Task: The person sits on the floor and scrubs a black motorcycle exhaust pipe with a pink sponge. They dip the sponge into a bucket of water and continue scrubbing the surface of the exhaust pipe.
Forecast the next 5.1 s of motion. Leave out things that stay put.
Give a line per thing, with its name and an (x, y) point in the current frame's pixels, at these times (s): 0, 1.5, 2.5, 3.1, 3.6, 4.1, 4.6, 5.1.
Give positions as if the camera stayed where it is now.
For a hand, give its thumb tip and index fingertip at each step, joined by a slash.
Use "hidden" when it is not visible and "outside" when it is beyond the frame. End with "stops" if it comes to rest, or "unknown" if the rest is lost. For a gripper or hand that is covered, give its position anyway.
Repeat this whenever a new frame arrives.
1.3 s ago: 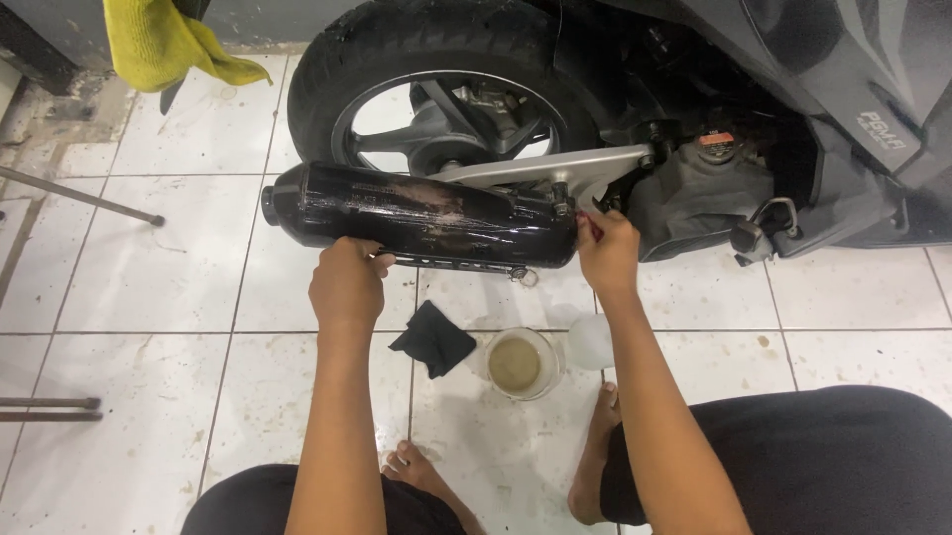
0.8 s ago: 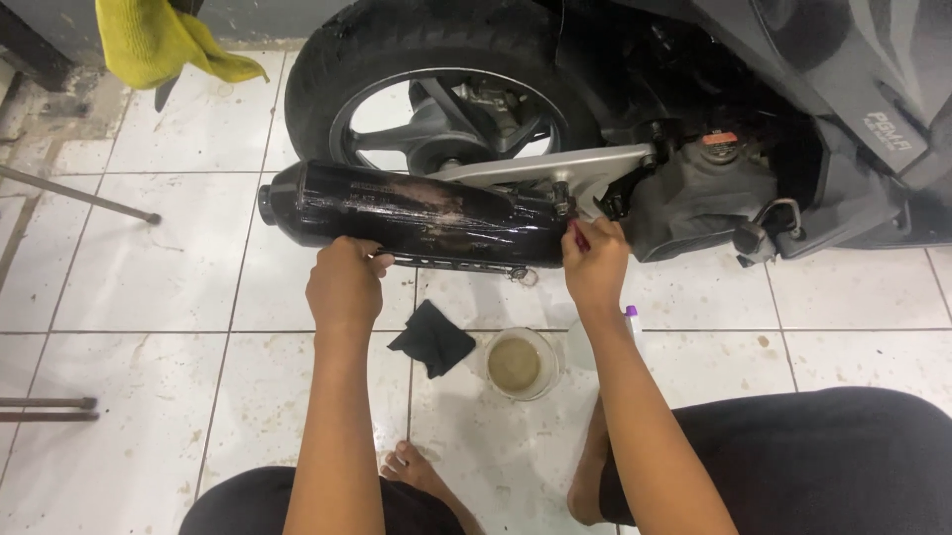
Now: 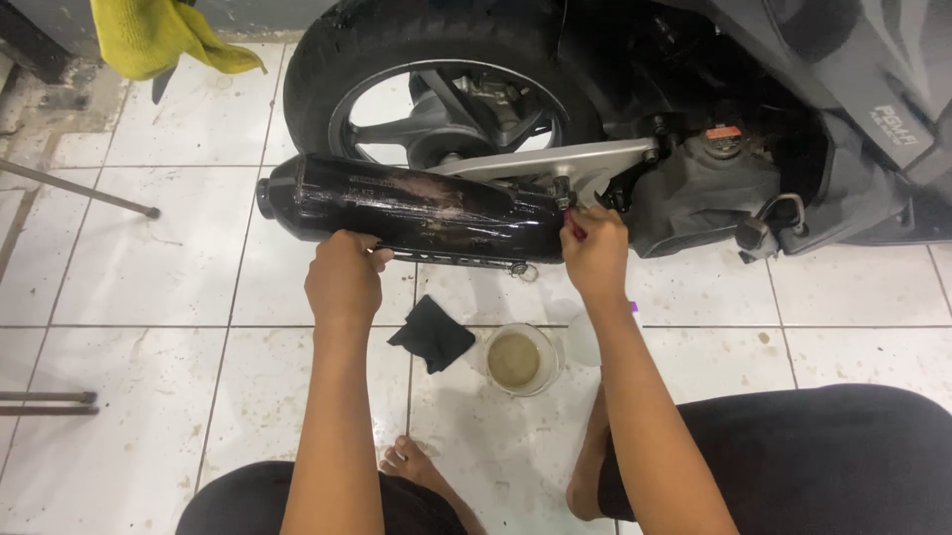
pink sponge: (573, 224) hidden (552, 198) (565, 187) (544, 195) (540, 203) (560, 193) (553, 197)
right hand: (568, 228)/(570, 218) (557, 195)/(557, 186) (545, 199)/(544, 193) (558, 189)/(554, 176) (540, 194)/(539, 187) (534, 202)/(532, 195) (555, 203)/(548, 195) (551, 200)/(545, 186)

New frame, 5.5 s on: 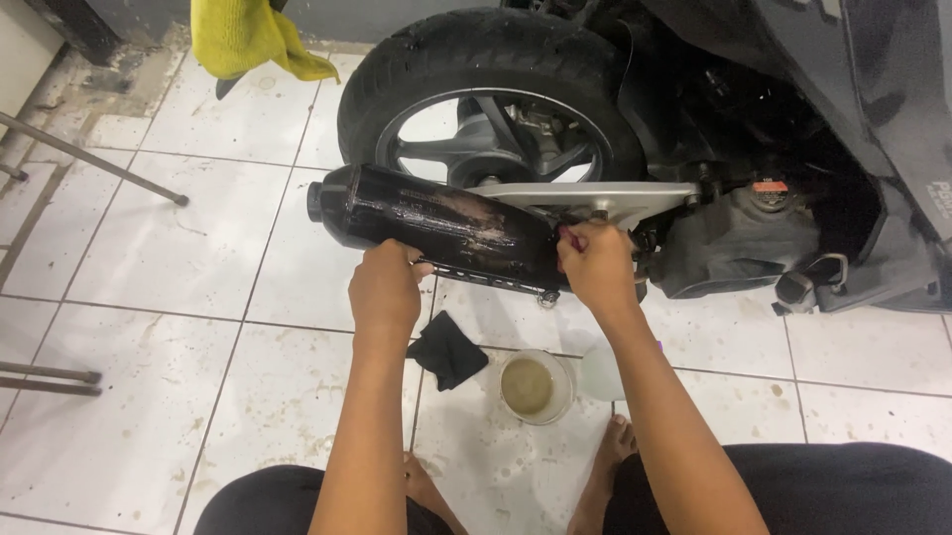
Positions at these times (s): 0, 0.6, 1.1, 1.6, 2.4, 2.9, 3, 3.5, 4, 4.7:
pink sponge: (571, 238) (605, 226) (592, 234) (579, 241) (610, 227) (620, 256) (614, 240) (612, 250) (609, 275) (600, 287)
right hand: (564, 242)/(563, 244) (599, 227)/(597, 211) (591, 227)/(591, 223) (579, 247)/(574, 238) (600, 223)/(594, 215) (619, 248)/(612, 242) (616, 229)/(611, 218) (614, 260)/(613, 243) (610, 279)/(615, 266) (596, 293)/(606, 279)

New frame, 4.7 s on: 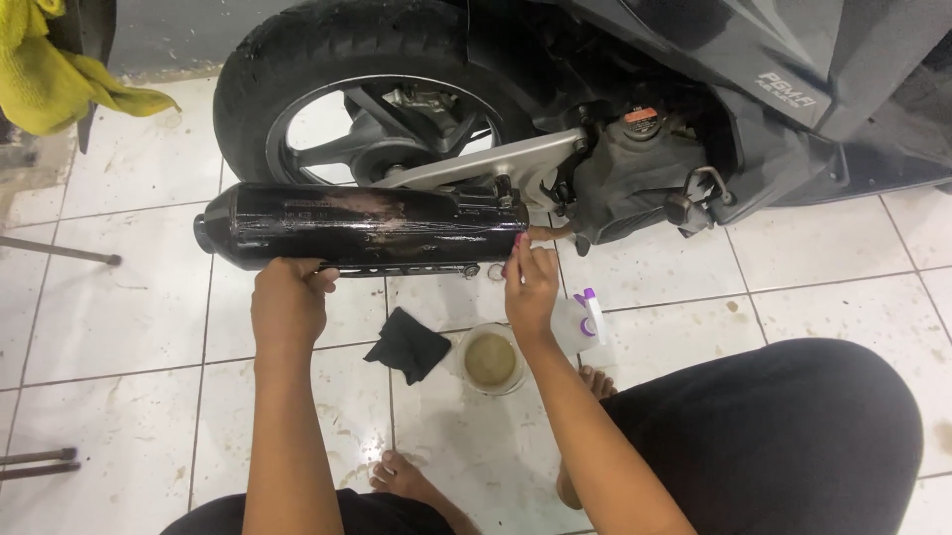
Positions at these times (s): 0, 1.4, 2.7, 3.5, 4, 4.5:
pink sponge: (518, 245) (522, 248) (483, 269) (507, 265) (509, 252) (491, 236)
right hand: (516, 252)/(520, 235) (525, 243)/(530, 227) (489, 271)/(491, 279) (513, 257)/(510, 266) (509, 240)/(514, 250) (493, 232)/(497, 239)

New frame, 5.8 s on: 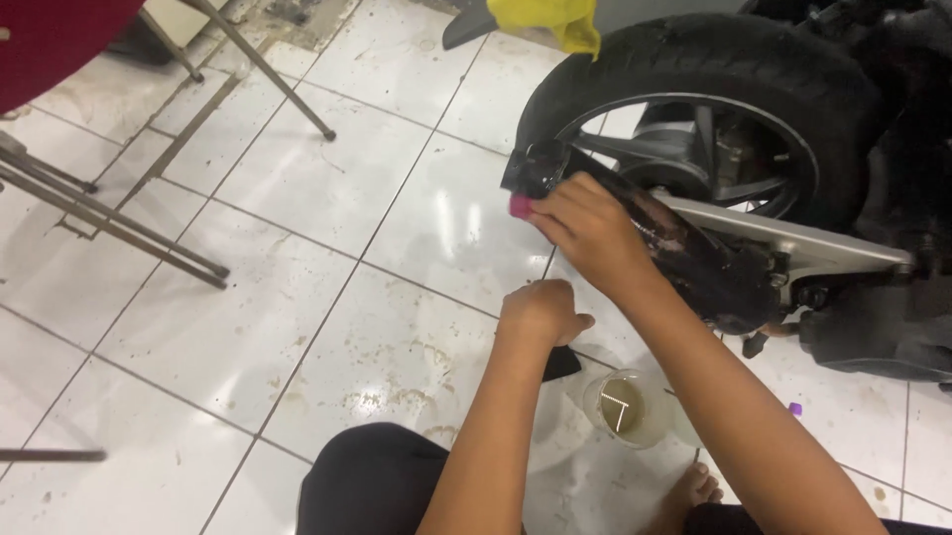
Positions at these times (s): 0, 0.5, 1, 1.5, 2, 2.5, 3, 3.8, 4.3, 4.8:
pink sponge: (521, 207) (534, 253) (515, 233) (511, 228) (495, 200) (503, 215) (558, 223) (541, 266) (522, 295) (541, 260)
left hand: (584, 316)/(559, 305) (535, 303)/(533, 304) (506, 273)/(490, 281) (507, 268)/(486, 279) (493, 268)/(478, 275) (499, 272)/(482, 278) (503, 271)/(487, 279) (507, 269)/(487, 276) (505, 271)/(486, 280) (524, 254)/(487, 215)
right hand: (529, 212)/(532, 213) (543, 265)/(545, 281) (526, 235)/(524, 243) (523, 230)/(522, 239) (495, 195)/(499, 202) (509, 209)/(509, 213) (565, 219)/(570, 225) (546, 267)/(556, 261) (528, 296)/(532, 270) (540, 245)/(543, 248)

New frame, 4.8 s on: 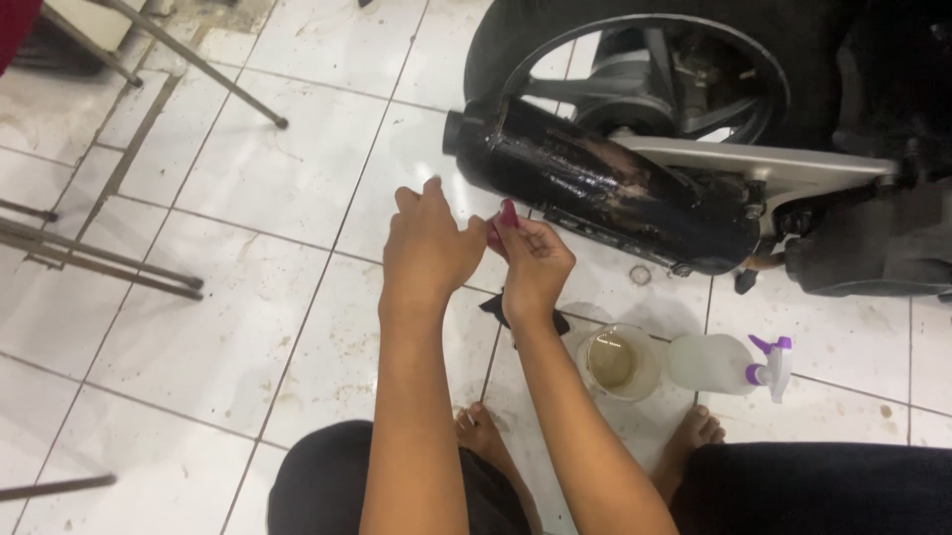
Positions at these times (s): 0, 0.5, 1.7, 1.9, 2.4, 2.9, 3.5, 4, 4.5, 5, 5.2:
pink sponge: (501, 226) (523, 231) (523, 230) (524, 243) (562, 254) (568, 253) (542, 283) (610, 191) (543, 300) (578, 267) (587, 270)
left hand: (473, 224)/(432, 188) (508, 231)/(475, 150) (506, 235)/(475, 154) (508, 237)/(477, 155) (511, 233)/(479, 153) (510, 234)/(478, 154) (508, 226)/(480, 156) (493, 213)/(481, 162) (487, 195)/(483, 164) stops
right hand: (497, 211)/(502, 213) (524, 229)/(533, 229) (526, 219)/(522, 231) (527, 227)/(526, 238) (567, 252)/(570, 254) (575, 246)/(573, 248) (548, 281)/(551, 283) (622, 184)/(611, 175) (532, 289)/(537, 287) (584, 253)/(582, 253) (593, 258)/(593, 260)

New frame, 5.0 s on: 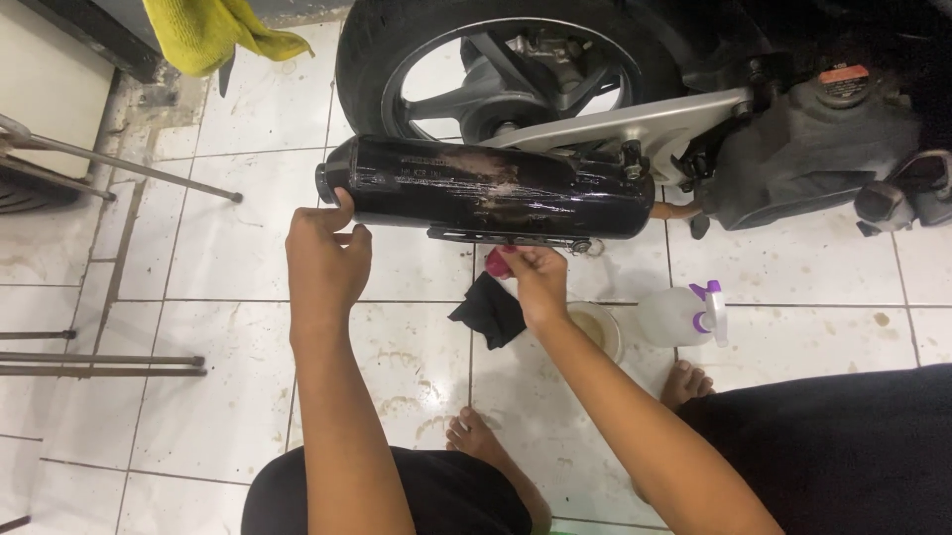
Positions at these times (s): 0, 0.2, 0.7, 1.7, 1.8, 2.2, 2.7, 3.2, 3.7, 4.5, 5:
pink sponge: (500, 263) (508, 263) (523, 262) (546, 261) (542, 261) (557, 262) (556, 262) (561, 261) (578, 273) (578, 262) (571, 265)
left hand: (359, 232)/(352, 205) (362, 233)/(352, 205) (451, 213)/(451, 178) (499, 237)/(503, 224) stops
right hand: (501, 248)/(500, 249) (511, 251)/(511, 253) (524, 249)/(524, 251) (549, 249)/(554, 248) (545, 248)/(549, 245) (562, 254)/(567, 255) (562, 252)/(568, 259) (565, 252)/(571, 255) (580, 271)/(581, 270) (581, 254)/(581, 251) (570, 261)/(572, 260)

